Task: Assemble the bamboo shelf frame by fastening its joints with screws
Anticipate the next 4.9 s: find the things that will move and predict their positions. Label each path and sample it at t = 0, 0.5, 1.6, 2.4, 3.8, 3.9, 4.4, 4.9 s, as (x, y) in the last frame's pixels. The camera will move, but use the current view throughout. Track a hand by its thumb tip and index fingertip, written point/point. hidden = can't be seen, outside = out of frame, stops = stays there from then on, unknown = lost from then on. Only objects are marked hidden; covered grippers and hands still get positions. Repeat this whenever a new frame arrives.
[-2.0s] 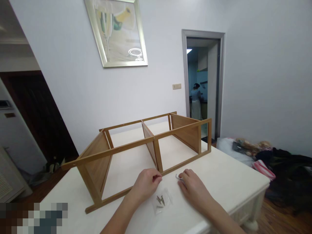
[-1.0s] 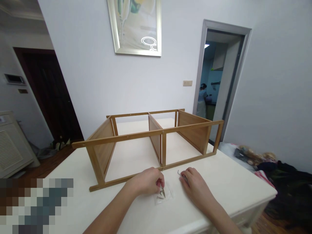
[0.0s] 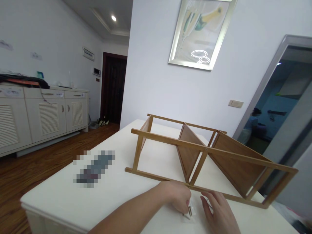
small metal screw: (189, 209) (185, 184) hidden hidden (141, 138) stops
left hand: (184, 210)/(182, 208) (177, 185)/(184, 187) (131, 165)/(130, 166) (132, 167)/(133, 169) (140, 139)/(139, 139) (141, 140)/(140, 139) stops
right hand: (202, 198)/(201, 194) (190, 183)/(189, 181) (143, 173)/(136, 166) (137, 163)/(139, 162) (139, 163)/(138, 159) (139, 163)/(138, 160) (141, 160)/(138, 157) (141, 159)/(138, 161)

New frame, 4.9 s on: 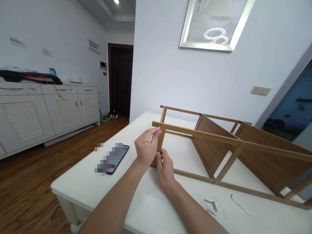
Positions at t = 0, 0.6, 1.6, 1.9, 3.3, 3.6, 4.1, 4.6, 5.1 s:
left hand: (159, 131)/(161, 129) (159, 128)/(160, 127) (161, 127)/(156, 122) (160, 126)/(154, 120) (161, 129)/(158, 125) (163, 128)/(162, 128) (161, 128)/(163, 125) stops
right hand: (159, 152)/(156, 153) (159, 152)/(155, 155) (158, 153)/(156, 148) stops

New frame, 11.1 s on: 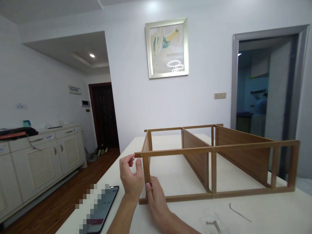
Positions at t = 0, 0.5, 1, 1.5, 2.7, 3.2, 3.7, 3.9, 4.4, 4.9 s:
small metal screw: hidden hidden hidden hidden hidden hidden hidden hidden (207, 219) (179, 208)
left hand: (137, 159)/(135, 154) (141, 159)/(138, 154) (137, 163)/(140, 166) (142, 196)/(144, 190) (139, 182)/(141, 183) (151, 183)/(148, 189) (206, 219)/(207, 220) (207, 224)/(209, 225) (203, 213)/(205, 220) (160, 187)/(159, 191)
right hand: (149, 182)/(144, 178) (149, 182)/(145, 178) (156, 194)/(150, 175) (155, 198)/(148, 196) (153, 195)/(151, 191) (148, 202)/(150, 189) unknown

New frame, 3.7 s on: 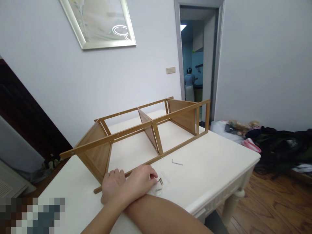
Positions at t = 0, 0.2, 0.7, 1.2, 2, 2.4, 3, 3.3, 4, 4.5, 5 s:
small metal screw: hidden hidden (154, 178) (133, 182) (100, 188) (101, 188) (102, 188) (104, 187) stops
left hand: (153, 179)/(155, 179) (155, 182)/(157, 181) (151, 176)/(153, 180) (104, 178)/(106, 181) (101, 194)/(101, 193) (102, 193)/(103, 193) (103, 192)/(104, 192) (104, 190)/(103, 191) (103, 190)/(103, 194) (99, 189)/(103, 192) (102, 188)/(104, 191)

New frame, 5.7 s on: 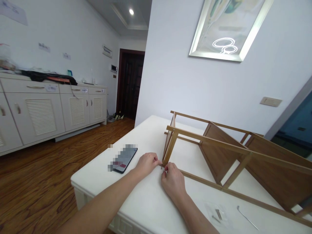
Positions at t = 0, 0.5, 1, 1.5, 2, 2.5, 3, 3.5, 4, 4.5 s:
left hand: (160, 161)/(157, 162) (157, 160)/(161, 163) (157, 160)/(161, 163) (158, 161)/(162, 164) (158, 160)/(161, 164) (158, 163)/(159, 164) (161, 166)/(159, 169) (162, 166)/(160, 169) (159, 165)/(160, 165) (159, 164)/(160, 165)
right hand: (167, 172)/(165, 170) (163, 169)/(163, 170) (164, 167)/(164, 170) (165, 167)/(164, 170) (169, 169)/(167, 168) (175, 168)/(171, 163) (172, 168)/(169, 164) (172, 168)/(169, 165) stops

